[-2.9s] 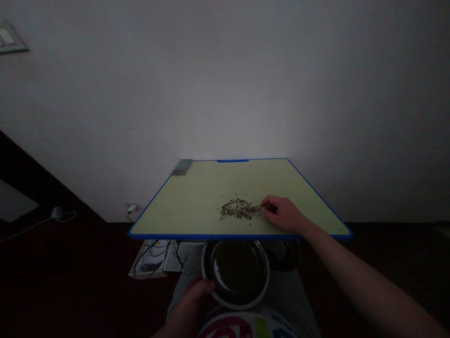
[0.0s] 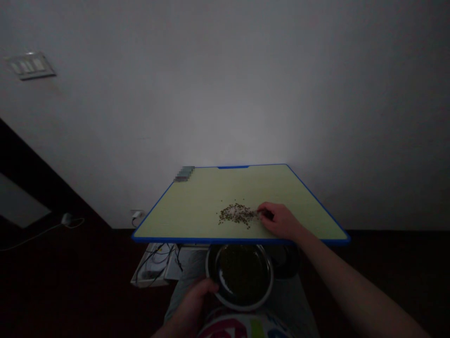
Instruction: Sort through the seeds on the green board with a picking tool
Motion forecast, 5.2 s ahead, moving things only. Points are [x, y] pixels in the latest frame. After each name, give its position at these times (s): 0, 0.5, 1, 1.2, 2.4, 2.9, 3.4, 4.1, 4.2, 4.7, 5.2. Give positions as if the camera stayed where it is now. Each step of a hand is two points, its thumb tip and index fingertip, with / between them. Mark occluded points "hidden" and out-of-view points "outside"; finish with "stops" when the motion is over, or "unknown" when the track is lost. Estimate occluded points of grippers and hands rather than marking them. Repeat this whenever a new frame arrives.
left hand: [219, 288]/[225, 269] [221, 289]/[228, 274] [220, 289]/[227, 274] [220, 289]/[227, 274] [220, 288]/[225, 276] [220, 288]/[226, 276] [220, 288]/[227, 276] [220, 289]/[226, 278] stops

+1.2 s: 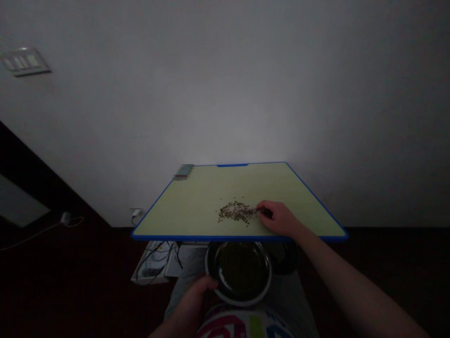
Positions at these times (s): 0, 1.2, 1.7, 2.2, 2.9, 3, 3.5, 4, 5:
small clear plastic picking tool: [255, 210] [256, 210] [255, 210] [253, 210] [252, 210] [251, 210] [251, 210] [250, 213] [267, 195]
right hand: [262, 215]/[256, 212] [264, 216]/[258, 214] [261, 215]/[256, 211] [260, 216]/[254, 213] [258, 215]/[252, 210] [259, 215]/[253, 211] [258, 216]/[252, 211] [255, 217]/[247, 212] [271, 197]/[269, 195]

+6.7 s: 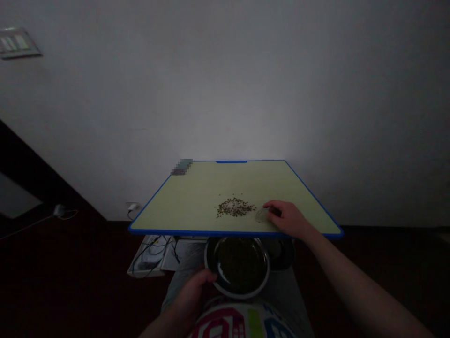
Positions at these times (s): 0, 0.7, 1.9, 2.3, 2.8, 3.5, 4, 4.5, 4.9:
small clear plastic picking tool: [262, 213] [244, 213] [270, 210] [272, 207] [270, 205] [269, 208] [266, 207] [265, 209] [268, 204]
right hand: [269, 213]/[262, 208] [247, 217]/[242, 210] [276, 211]/[272, 206] [278, 208]/[274, 203] [277, 206]/[273, 200] [276, 209]/[271, 205] [273, 208]/[268, 203] [272, 210]/[266, 205] [273, 206]/[269, 200]

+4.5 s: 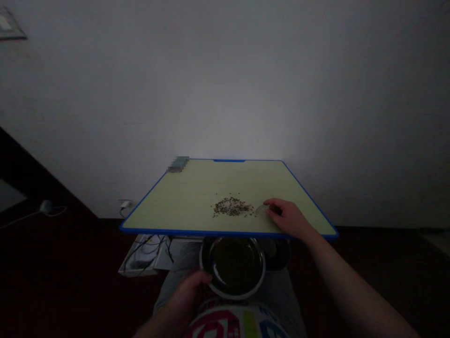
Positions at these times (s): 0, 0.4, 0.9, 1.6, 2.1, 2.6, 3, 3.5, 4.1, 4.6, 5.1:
small clear plastic picking tool: [262, 209] [265, 205] [265, 202] [262, 200] [261, 204] [264, 206] [264, 205] [264, 211] [260, 209] [266, 206] [265, 202]
right hand: [269, 210]/[264, 205] [271, 206]/[266, 200] [272, 203]/[268, 198] [268, 202]/[264, 196] [268, 206]/[263, 201] [272, 208]/[266, 202] [272, 208]/[266, 202] [273, 213]/[266, 208] [269, 213]/[262, 206] [273, 208]/[268, 202] [271, 204]/[266, 198]

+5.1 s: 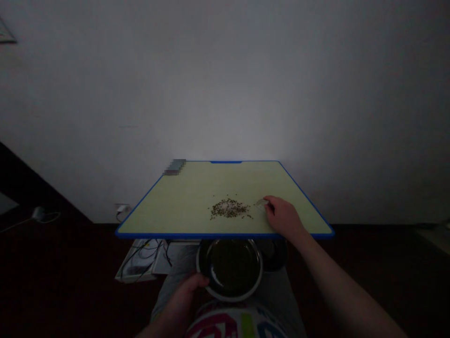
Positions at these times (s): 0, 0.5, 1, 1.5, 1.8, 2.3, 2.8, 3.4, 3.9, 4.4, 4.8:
small clear plastic picking tool: [261, 203] [261, 202] [256, 208] [254, 208] [252, 211] [252, 211] [250, 213] [250, 213] [249, 210] [246, 214] [241, 213]
right hand: [267, 205]/[263, 199] [267, 204]/[262, 198] [264, 210]/[257, 205] [264, 209]/[258, 203] [260, 212]/[253, 207] [260, 214]/[254, 208] [258, 215]/[251, 210] [258, 216]/[251, 211] [257, 213]/[250, 207] [253, 217]/[246, 211] [248, 216]/[241, 210]

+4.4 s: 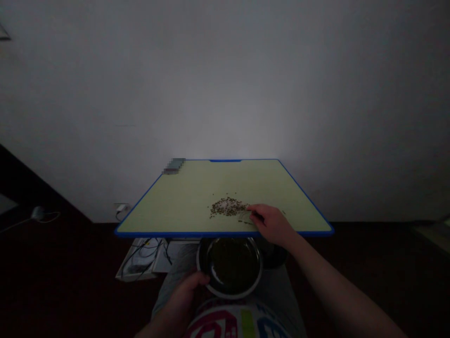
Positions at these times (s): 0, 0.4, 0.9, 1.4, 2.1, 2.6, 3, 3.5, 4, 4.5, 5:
small clear plastic picking tool: [245, 213] [241, 212] [256, 207] [261, 204] [256, 204] [259, 201] [254, 200] [260, 209] [258, 206] [256, 199] [261, 206]
right hand: [253, 215]/[246, 210] [248, 215]/[241, 208] [263, 209]/[257, 203] [268, 205]/[263, 199] [264, 206]/[258, 201] [267, 203]/[262, 197] [262, 201]/[256, 196] [268, 209]/[261, 205] [266, 208]/[260, 202] [263, 200]/[258, 195] [267, 206]/[260, 202]

